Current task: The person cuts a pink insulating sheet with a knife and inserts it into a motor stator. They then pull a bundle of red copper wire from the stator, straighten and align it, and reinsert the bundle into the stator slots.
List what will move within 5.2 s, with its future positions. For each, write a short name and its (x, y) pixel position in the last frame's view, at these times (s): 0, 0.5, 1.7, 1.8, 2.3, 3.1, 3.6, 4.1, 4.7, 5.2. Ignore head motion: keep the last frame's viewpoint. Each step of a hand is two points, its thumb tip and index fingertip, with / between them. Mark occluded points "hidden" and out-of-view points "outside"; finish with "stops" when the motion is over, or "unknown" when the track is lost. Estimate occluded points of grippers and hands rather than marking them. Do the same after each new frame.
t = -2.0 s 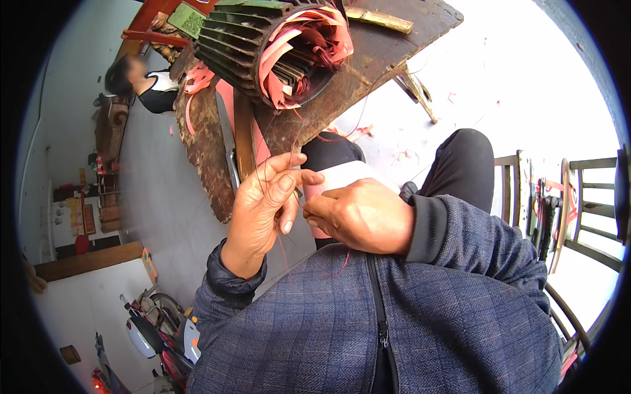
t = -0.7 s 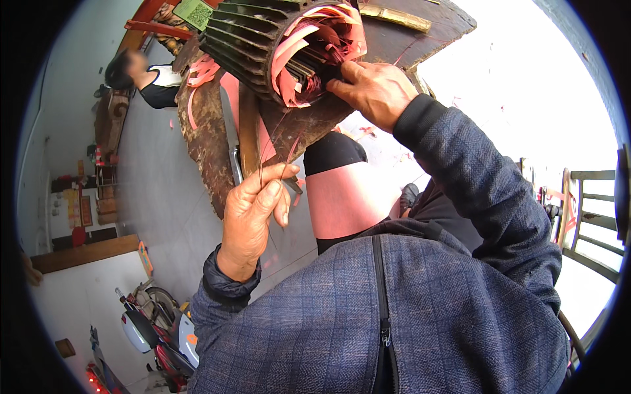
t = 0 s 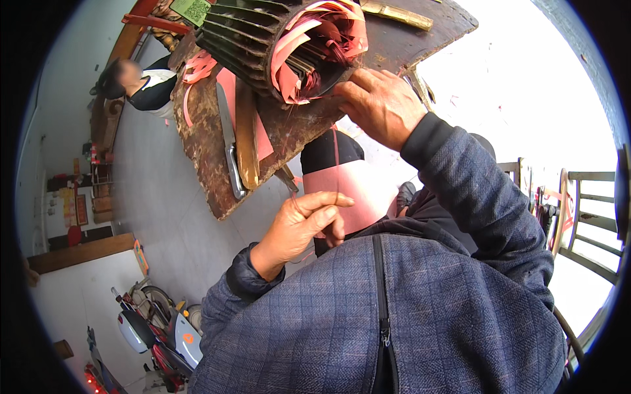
thin copper wire strand: (330, 202) (363, 186) (371, 101) (366, 100) (371, 114) (298, 197) (278, 206) (265, 173) (282, 184) (252, 175)
left hand: (333, 208)/(348, 206) (337, 125)/(355, 117) (342, 105)/(361, 95) (344, 106)/(363, 89) (363, 122)/(364, 111) (294, 212)/(298, 209) (272, 225)/(277, 224) (233, 235)/(243, 232) (250, 138)/(272, 138) (180, 145)/(186, 140)
right hand: (344, 108)/(340, 93) (363, 135)/(352, 105) (372, 58)/(359, 60) (366, 71)/(358, 76) (365, 82)/(362, 95) (368, 95)/(370, 87) (338, 152)/(338, 133) (273, 165)/(279, 157) (304, 223)/(309, 232) (332, 221)/(334, 219)

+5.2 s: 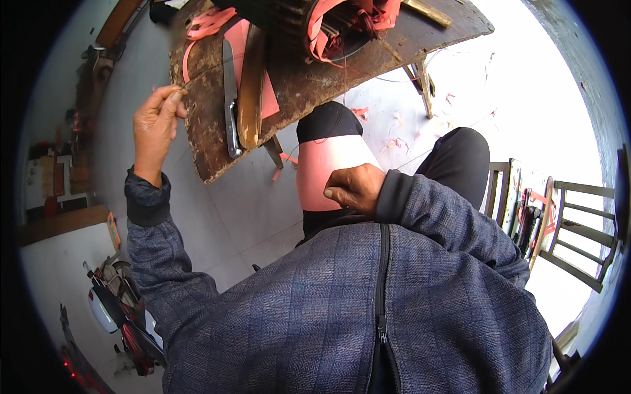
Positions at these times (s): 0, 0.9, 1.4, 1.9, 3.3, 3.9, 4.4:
steel knife: (230, 98) (230, 98) (230, 90) (237, 83) (363, 184) (367, 168) (347, 178)
large pink insulating sheet: (330, 167) (323, 176) (297, 189) (280, 182) (317, 166) (321, 180) (298, 183)
thin copper wire strand: (251, 133) hidden hidden hidden (304, 152) stops
left hand: (177, 94)/(184, 91) (302, 153)/(313, 157) (287, 162)/(295, 159) (268, 162)/(267, 158) (237, 164)/(233, 151) (317, 207)/(318, 197) (326, 214)/(329, 206)
right hand: (329, 193)/(330, 191) (345, 166)/(333, 161) (221, 140)/(227, 131) (230, 124)/(238, 116) (420, 194)/(421, 176) (414, 169)/(426, 159) (370, 161)/(384, 151)

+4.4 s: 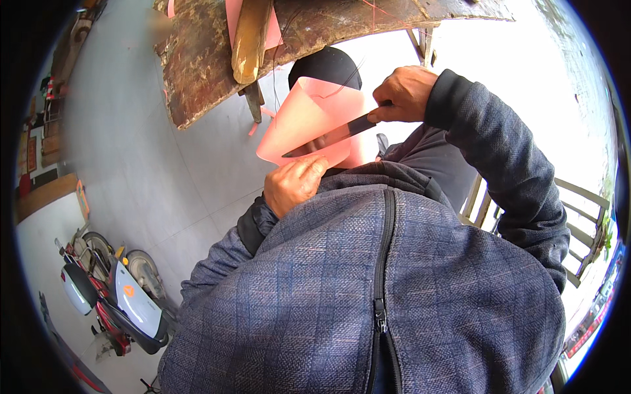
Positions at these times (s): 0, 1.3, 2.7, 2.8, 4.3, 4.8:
steel knife: (343, 132) (361, 125) (264, 224) (265, 224) (213, 11) (217, 9)
large pink insulating sheet: (317, 118) (326, 118) (333, 115) (330, 115) (323, 142) (323, 142)
small pink insulating strip: hidden hidden hidden hidden (217, 148) (204, 143)
left hand: (319, 171)/(324, 160) (321, 173)/(332, 148) (327, 166)/(330, 125) (327, 165)/(328, 123) (205, 140)/(208, 143) (184, 126)/(193, 117)
right hand: (373, 116)/(388, 108) (372, 113)/(384, 107) (348, 183)/(365, 171) (352, 180)/(369, 168) (236, 52)/(211, 34) (286, 122)/(268, 68)

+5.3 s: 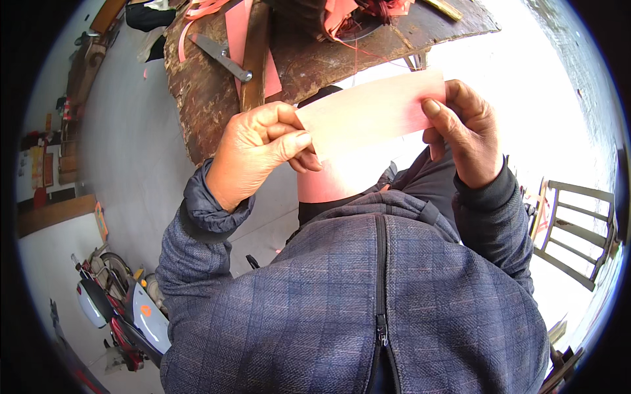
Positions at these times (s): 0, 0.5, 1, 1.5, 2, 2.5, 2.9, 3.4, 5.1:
small pink insulating strip: (370, 113) (391, 107) (415, 118) (421, 121) (407, 111) (423, 116) (405, 148) (385, 138) (402, 54)
left hand: (306, 132)/(313, 125) (333, 119)/(337, 122) (391, 161)/(397, 161) (400, 165)/(406, 168) (357, 114)/(368, 105) (393, 155)/(385, 133) (394, 149)/(388, 102) (358, 130)/(373, 118) outside
right hand: (426, 103)/(420, 104) (449, 104)/(438, 109) (443, 102)/(431, 107) (446, 103)/(434, 113) (436, 121)/(427, 129) (446, 116)/(445, 107) (412, 140)/(410, 128) (396, 164)/(394, 101) (425, 77)/(410, 47)

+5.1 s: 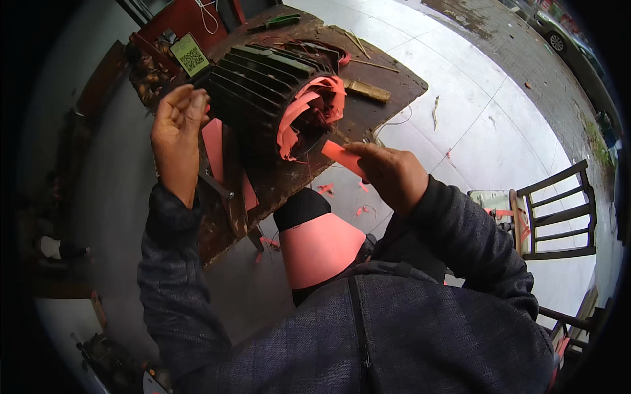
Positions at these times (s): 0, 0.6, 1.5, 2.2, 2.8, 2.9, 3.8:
small pink insulating strip: (342, 158) (316, 136) (301, 133) (313, 137) (308, 135) (309, 134) hidden
left hand: (210, 107)/(207, 100) (206, 78)/(218, 75) (199, 102)/(201, 101) (196, 103)/(203, 99) (181, 100)/(192, 97) (186, 98)/(197, 98) (214, 126)/(221, 111)
right hand: (364, 169)/(347, 150) (336, 145)/(322, 127) (314, 147)/(311, 135) (327, 145)/(327, 131) (324, 144)/(327, 140) (325, 144)/(329, 141) (308, 144)/(311, 136)

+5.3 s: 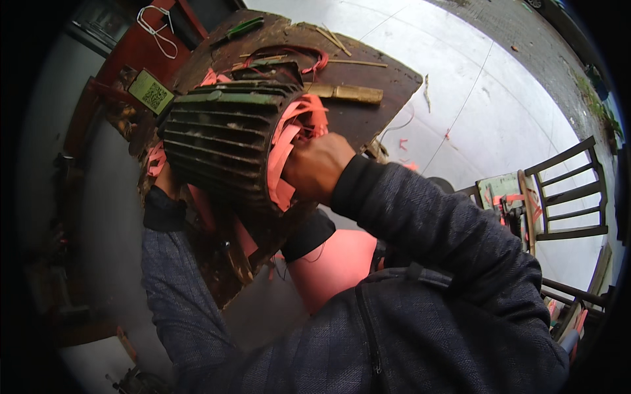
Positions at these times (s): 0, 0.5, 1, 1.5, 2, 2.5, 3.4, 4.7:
small pink insulating strip: hidden hidden hidden hidden hidden (393, 289) (400, 261) (401, 264)
left hand: (177, 155)/(188, 142) (175, 145)/(185, 135) (177, 141)/(186, 131) (181, 138)/(189, 130) (128, 159)/(132, 150) (377, 314)/(392, 271) (416, 237)/(421, 222) (419, 239)/(423, 237)
right hand: (295, 176)/(300, 166) (295, 167)/(297, 158) (369, 187)/(369, 179) (290, 171)/(292, 169) (293, 162)/(296, 159) (421, 290)/(417, 282) (513, 251)/(514, 249) (505, 253)/(513, 243)

